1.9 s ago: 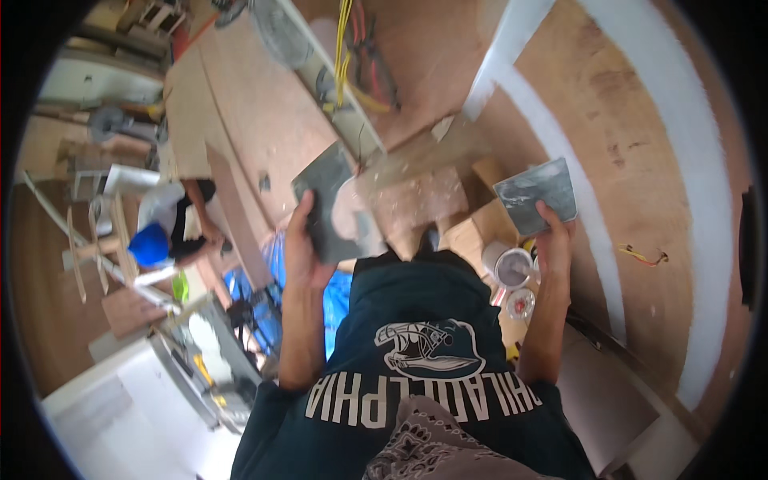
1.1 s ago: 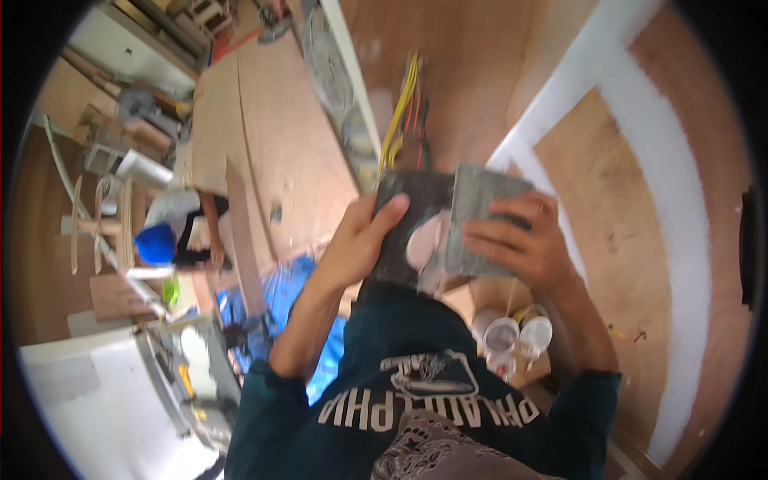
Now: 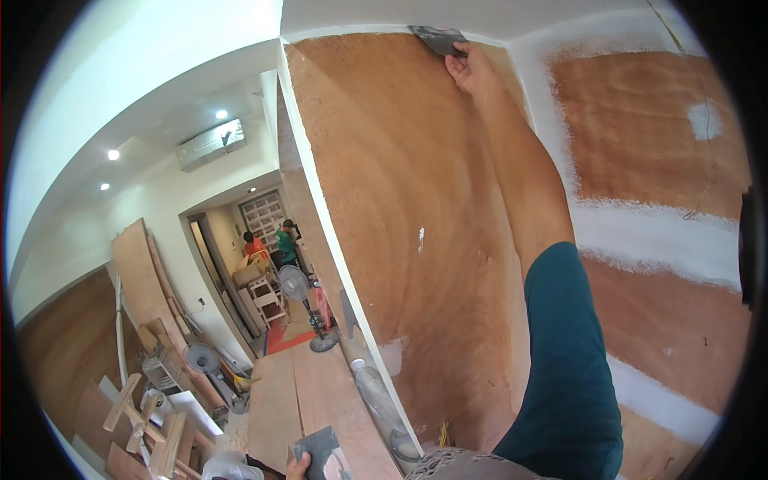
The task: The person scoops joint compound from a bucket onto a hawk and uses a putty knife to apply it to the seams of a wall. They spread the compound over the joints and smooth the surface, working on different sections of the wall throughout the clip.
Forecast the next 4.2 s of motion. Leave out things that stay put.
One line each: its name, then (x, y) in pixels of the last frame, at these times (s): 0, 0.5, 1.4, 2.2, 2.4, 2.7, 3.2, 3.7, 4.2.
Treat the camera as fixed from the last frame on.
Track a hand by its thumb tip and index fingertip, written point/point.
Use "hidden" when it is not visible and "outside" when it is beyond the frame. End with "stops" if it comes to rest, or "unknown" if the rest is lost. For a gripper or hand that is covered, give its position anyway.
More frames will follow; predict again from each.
metal scraper plate with pink putty: (322, 456) (341, 461) (342, 459) (343, 443) (343, 438) (345, 428) (368, 439) (375, 439) (385, 441)
gray metal putty scraper: (439, 41) (442, 30) (486, 59) (439, 37) (439, 42) (444, 39) (519, 52) (474, 40) (481, 37)
left hand: (308, 450)/(320, 444) (317, 455)/(329, 448) (325, 453)/(334, 445) (327, 439)/(334, 432) (327, 434)/(332, 429) (330, 422)/(338, 421) (351, 428)/(365, 422) (358, 428)/(371, 420) (371, 430)/(385, 426)
right hand: (455, 45)/(456, 46) (461, 26)/(461, 26) (500, 59)/(501, 56) (456, 50)/(447, 33) (458, 47)/(446, 34) (459, 40)/(438, 28) (519, 54)/(519, 47) (472, 24)/(480, 27) (479, 29)/(486, 32)

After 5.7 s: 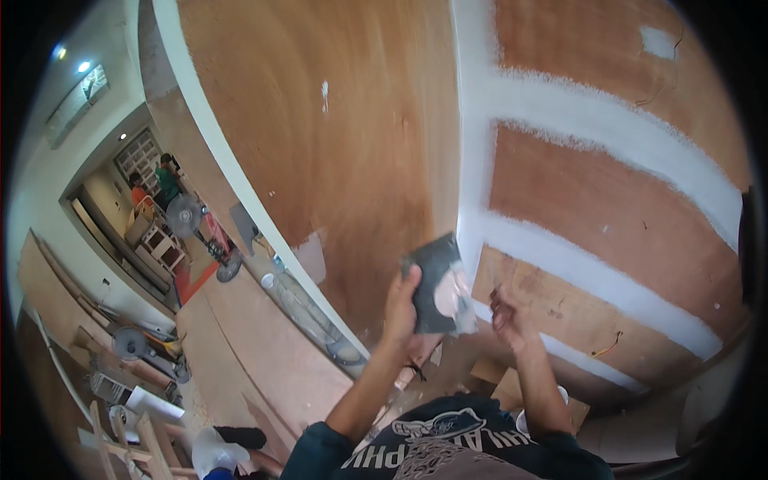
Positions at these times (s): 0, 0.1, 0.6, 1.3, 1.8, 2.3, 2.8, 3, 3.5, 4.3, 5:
metal scraper plate with pink putty: (437, 286) (416, 281) (434, 277) (405, 252) (391, 253) (389, 259) (413, 295) (413, 297) (412, 332) (400, 348) (415, 344)
gray metal putty scraper: (497, 300) (506, 279) (497, 267) (518, 142) outside outside outside outside (450, 14) (444, 353) (433, 432)
left hand: (411, 266)/(425, 260) (396, 262)/(412, 258) (417, 244)/(433, 250) (385, 235)/(405, 241) (374, 240)/(386, 245) (372, 245)/(385, 251) (396, 280)/(406, 286) (396, 282)/(408, 289) (395, 319)/(408, 321) (366, 325)/(387, 318) (396, 350)/(402, 345)
right hand: (500, 290)/(494, 285) (514, 283)/(510, 277) (505, 296)/(493, 289) (523, 143)/(521, 132) outside outside outside outside (456, 16)/(455, 7) (454, 350)/(437, 330) (432, 395)/(425, 392)

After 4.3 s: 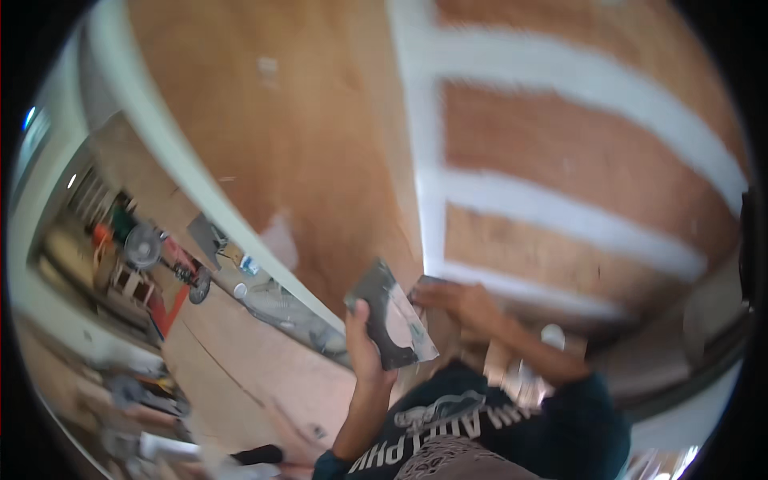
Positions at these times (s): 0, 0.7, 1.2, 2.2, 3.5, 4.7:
metal scraper plate with pink putty: (390, 317) (402, 312) (420, 296) (453, 291) (442, 273) (448, 274)
gray metal putty scraper: (434, 314) (444, 397) (434, 370) (450, 358) (472, 361) (530, 315)
left hand: (349, 301)/(369, 289) (385, 322)/(390, 316) (347, 300)/(354, 300) (362, 306)/(375, 312) (423, 269)/(442, 271) (450, 260)/(461, 265)
right hand: (444, 309)/(422, 292) (434, 360)/(424, 359) (439, 324)/(423, 342) (458, 319)/(441, 328) (484, 323)/(467, 324) (542, 308)/(533, 301)

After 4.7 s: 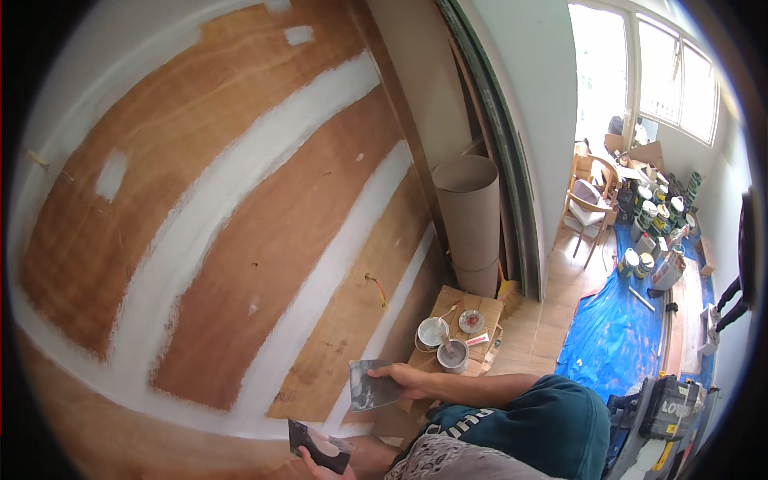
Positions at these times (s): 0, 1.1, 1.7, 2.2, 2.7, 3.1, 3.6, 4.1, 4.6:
metal scraper plate with pink putty: (318, 446) outside outside outside (374, 477) (378, 466) (388, 470) (423, 415) (469, 323)
gray metal putty scraper: (373, 384) (376, 428) (380, 432) (372, 440) (393, 419) (400, 410) (410, 423) (460, 370) (491, 289)
left hand: (304, 442)/(313, 431) outside outside/(360, 478) outside outside/(357, 473) (357, 472)/(363, 459) (368, 476)/(373, 467) (409, 421)/(409, 414) (457, 324)/(459, 320)
right hand: (369, 373)/(361, 377) (376, 426)/(369, 423) (378, 426)/(372, 426) (371, 438)/(364, 436) (391, 415)/(386, 413) (400, 408)/(395, 405) (412, 424)/(404, 421) (462, 371)/(453, 369) (495, 288)/(490, 288)

